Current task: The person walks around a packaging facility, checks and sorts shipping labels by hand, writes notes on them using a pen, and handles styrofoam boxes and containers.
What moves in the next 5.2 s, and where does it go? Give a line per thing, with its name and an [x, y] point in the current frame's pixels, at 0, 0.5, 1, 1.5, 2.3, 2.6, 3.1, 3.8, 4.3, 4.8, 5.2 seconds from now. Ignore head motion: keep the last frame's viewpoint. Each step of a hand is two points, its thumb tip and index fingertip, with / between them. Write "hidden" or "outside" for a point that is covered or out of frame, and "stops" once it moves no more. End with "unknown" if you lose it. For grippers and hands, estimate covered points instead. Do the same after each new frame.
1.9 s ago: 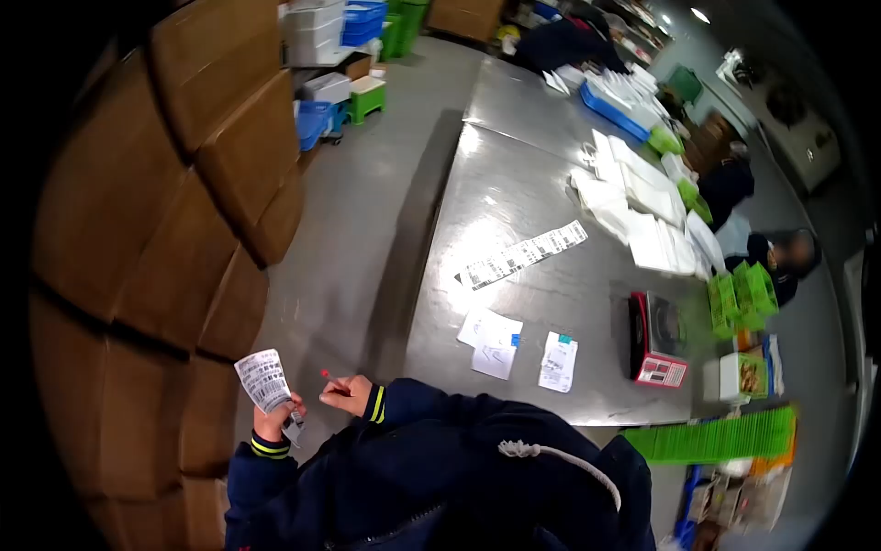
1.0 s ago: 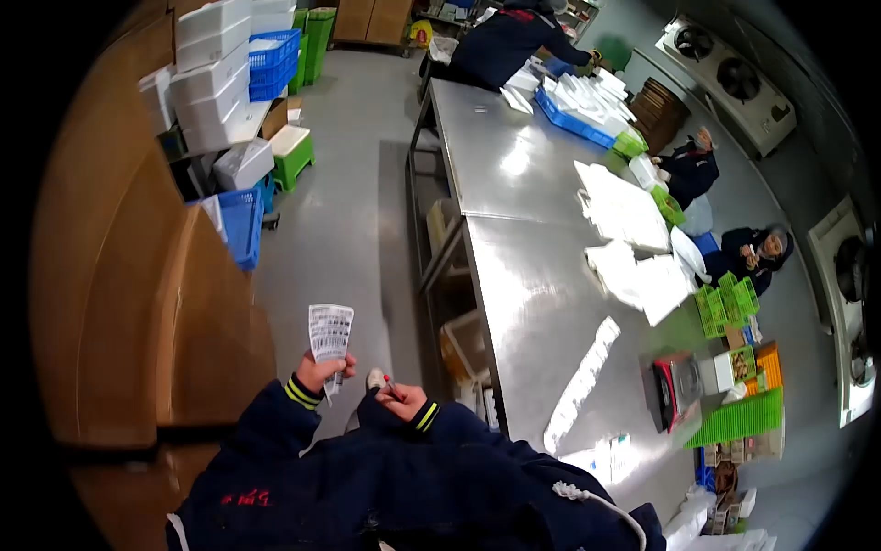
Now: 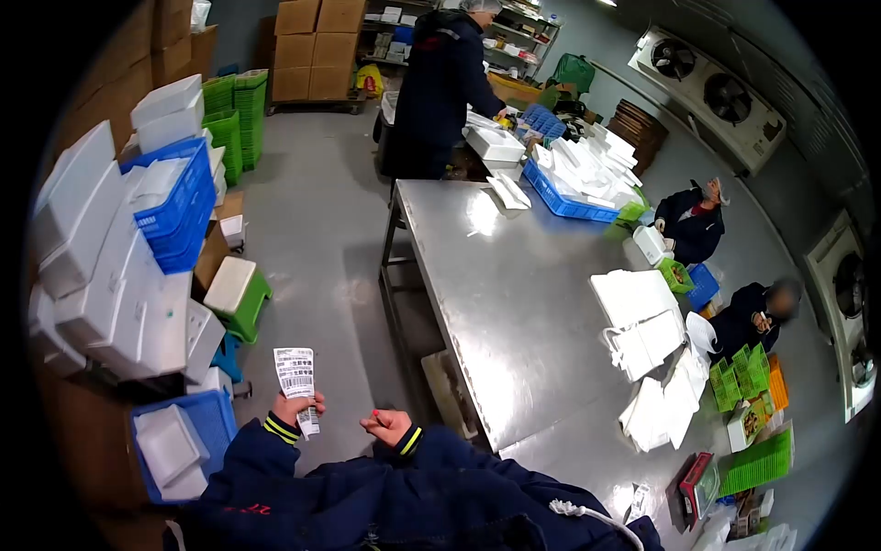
bunch of printed shipping labels: [296, 377] [320, 247] [273, 177] [240, 168] [106, 277] [73, 273] [45, 300] hidden hidden hidden [103, 228]
red pen: [377, 416] [365, 252] [298, 164] [259, 153] [133, 169] [88, 179] [74, 202] [102, 177] [100, 197] [129, 155] [120, 189]
white styrofoam box with lid: [72, 186] [72, 186] [72, 186] [72, 186] [72, 186] [51, 234] [53, 247] [61, 222] [55, 241] [56, 232] [56, 232]
white styrofoam box: [85, 237] [85, 237] [85, 237] [85, 237] [85, 237] [85, 237] [93, 275] [90, 286] [95, 295] [92, 240] [92, 240]
left hand: [309, 400]/[312, 386] [331, 255]/[335, 257] [282, 183]/[284, 183] [252, 166]/[248, 169] [120, 263]/[109, 272] [82, 261]/[75, 273] [59, 297]/[57, 302] unknown
right hand: [364, 425]/[370, 428] [369, 252]/[362, 254] [284, 171]/[286, 174] [252, 165]/[252, 167] [127, 179]/[119, 185] [85, 195]/[81, 201] [77, 216]/[75, 223] [100, 197]/[97, 203] [100, 211]/[99, 216] [113, 173]/[105, 177] [118, 208]/[114, 210]

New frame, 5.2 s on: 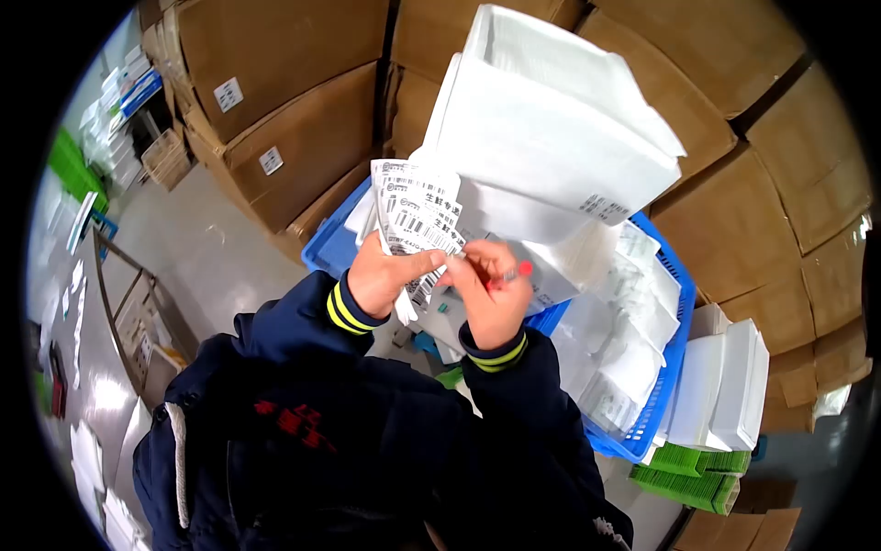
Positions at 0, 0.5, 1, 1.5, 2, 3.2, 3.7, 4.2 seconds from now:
bunch of printed shipping labels: [414, 218] [388, 239] [350, 229] [358, 233] [374, 247] [373, 238] [381, 237] [374, 267]
red pen: [511, 275] [511, 264] [475, 252] [470, 268] [457, 280] [463, 270] [469, 282] [491, 294]
shipping label marked WU: hidden [412, 295] [376, 284] [364, 310] [364, 320] [379, 316] [380, 332] [396, 318]
left hand: [439, 259]/[445, 229] [408, 289]/[425, 258] [371, 277]/[389, 245] [375, 277]/[385, 252] [380, 298]/[391, 273] [391, 298]/[398, 270] [399, 308]/[412, 270] [401, 311]/[410, 283]
right hand: [452, 263]/[464, 253] [454, 262]/[455, 258] [416, 249]/[417, 248] [420, 286]/[415, 276] [418, 310]/[413, 308] [409, 306]/[403, 298] [417, 315]/[414, 310] [443, 313]/[428, 307]

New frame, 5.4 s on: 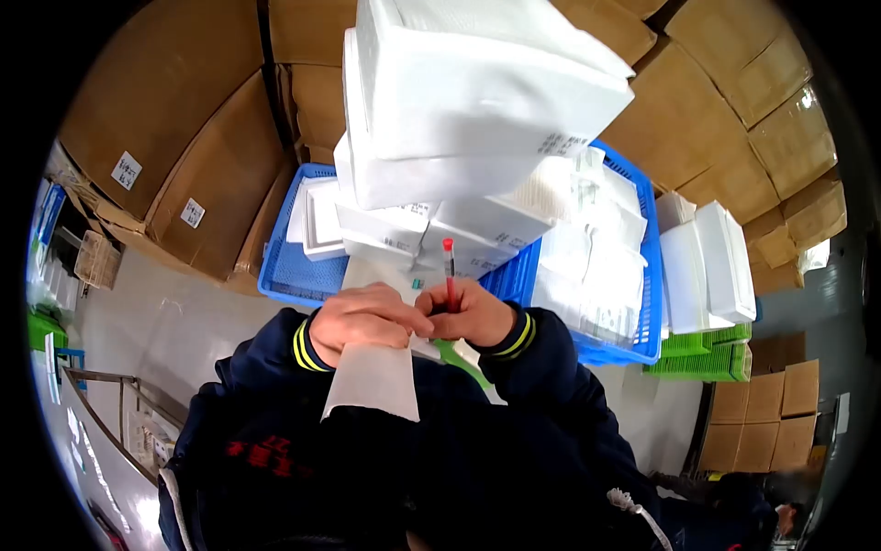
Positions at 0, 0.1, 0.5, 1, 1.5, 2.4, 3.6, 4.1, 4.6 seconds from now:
bunch of printed shipping labels: [372, 379] [369, 370] [302, 107] [382, 62] [381, 66] [292, 64] outside outside outside
red pen: [450, 274] [450, 273] [599, 236] [599, 222] [492, 116] [629, 129] outside outside outside
white styrofoam box with lid: [493, 83] [493, 83] [493, 83] [493, 83] [493, 83] [493, 68] outside outside outside
shipping label marked WU: hidden hidden [389, 201] [419, 154] [402, 179] [394, 180] outside outside outside
left hand: [392, 367]/[403, 342] [391, 363]/[399, 340] [381, 152]/[359, 117] [417, 113]/[366, 69] [404, 127]/[365, 77] [324, 88]/[329, 73] outside outside outside
right hand: [422, 330]/[417, 330] [423, 329]/[419, 330] [530, 217]/[532, 211] [547, 176]/[560, 171] [448, 127]/[480, 129] [603, 116]/[588, 111] outside outside outside

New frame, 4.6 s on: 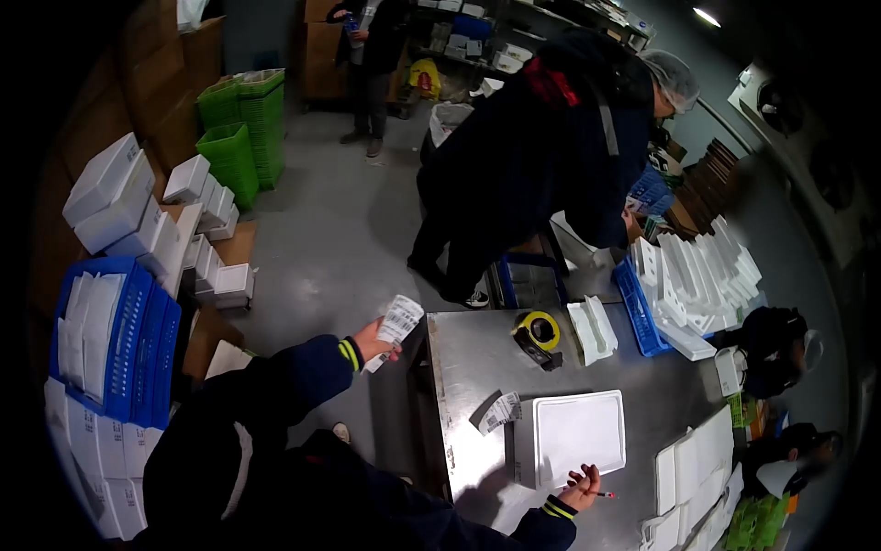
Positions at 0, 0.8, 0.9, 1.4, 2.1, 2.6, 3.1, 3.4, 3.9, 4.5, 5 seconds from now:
bunch of printed shipping labels: [396, 324] [245, 301] [246, 284] [286, 188] [271, 128] [308, 90] [316, 81] [308, 71] [313, 71] [315, 77] [321, 80]
red pen: [595, 492] [270, 281] [269, 266] [307, 176] [288, 116] [321, 84] [329, 73] [321, 65] [326, 66] [327, 75] [330, 75]
left hand: [390, 347]/[397, 328] [246, 329]/[257, 320] [250, 312]/[260, 303] [284, 186]/[302, 191] [273, 134]/[280, 133] [307, 94]/[314, 98] [313, 84]/[320, 88] [304, 70]/[315, 73] [310, 72]/[316, 72] [312, 77]/[319, 78] [316, 85]/[323, 85]
right hand: [589, 477]/[594, 466] [249, 295]/[248, 299] [251, 276]/[251, 270] [297, 177]/[295, 177] [278, 119]/[279, 117] [314, 85]/[317, 81] [322, 75]/[325, 72] [315, 68]/[318, 64] [317, 70]/[320, 69] [320, 77]/[322, 78] [321, 78]/[325, 78]

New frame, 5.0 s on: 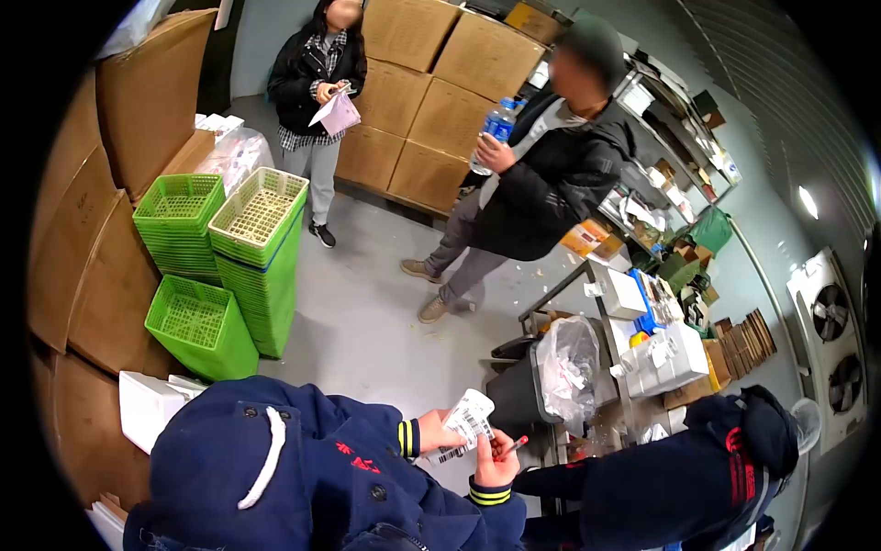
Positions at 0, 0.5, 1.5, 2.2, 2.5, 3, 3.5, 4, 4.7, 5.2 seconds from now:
bunch of printed shipping labels: [467, 417] outside outside hidden hidden hidden hidden hidden hidden hidden
red pen: [511, 449] outside hidden hidden hidden hidden hidden hidden hidden hidden
left hand: [463, 442]/[471, 429] outside outside unknown
right hand: [482, 438]/[488, 432] outside unknown

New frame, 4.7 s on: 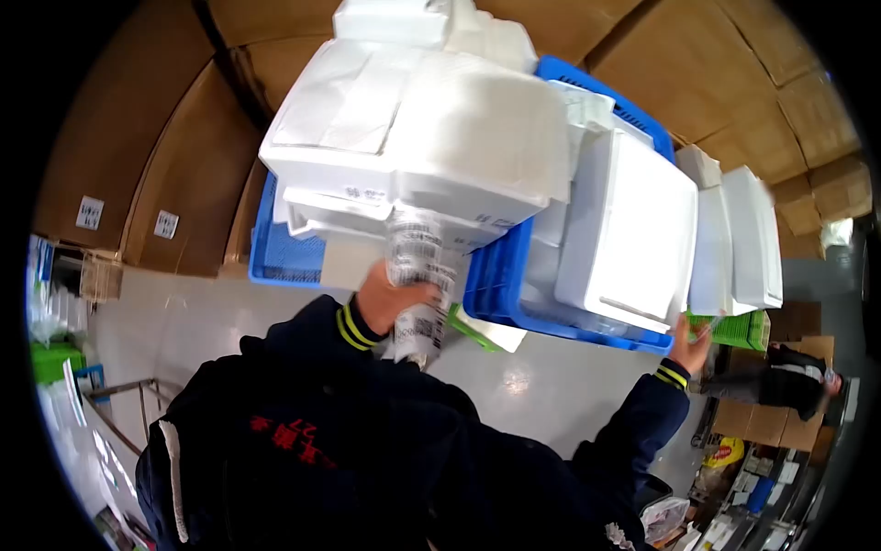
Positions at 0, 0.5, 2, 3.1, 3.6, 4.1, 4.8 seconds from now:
bunch of printed shipping labels: [416, 251] [281, 267] [272, 170] [263, 248] [481, 402] [496, 406] [458, 370]
red pen: [505, 258] [373, 268] [372, 280] [435, 470] [448, 510] [531, 433] [477, 444]
shipping label marked 5GC: [423, 324] [297, 328] hidden hidden [288, 203] stops
handwritten paper sheets: hidden hidden [532, 489] [532, 489] [532, 489] [516, 453] [491, 427]
left hand: [434, 289]/[437, 271] [300, 302]/[305, 281] [289, 185]/[277, 166] [317, 263]/[305, 245] [476, 441]/[491, 404] [487, 438]/[504, 411] [459, 418]/[478, 390]
right hand: [683, 317]/[698, 320] [335, 296]/[335, 284] [336, 297]/[334, 297] [413, 476]/[408, 469] [426, 505]/[422, 499] [506, 440]/[534, 443] [473, 423]/[491, 421]

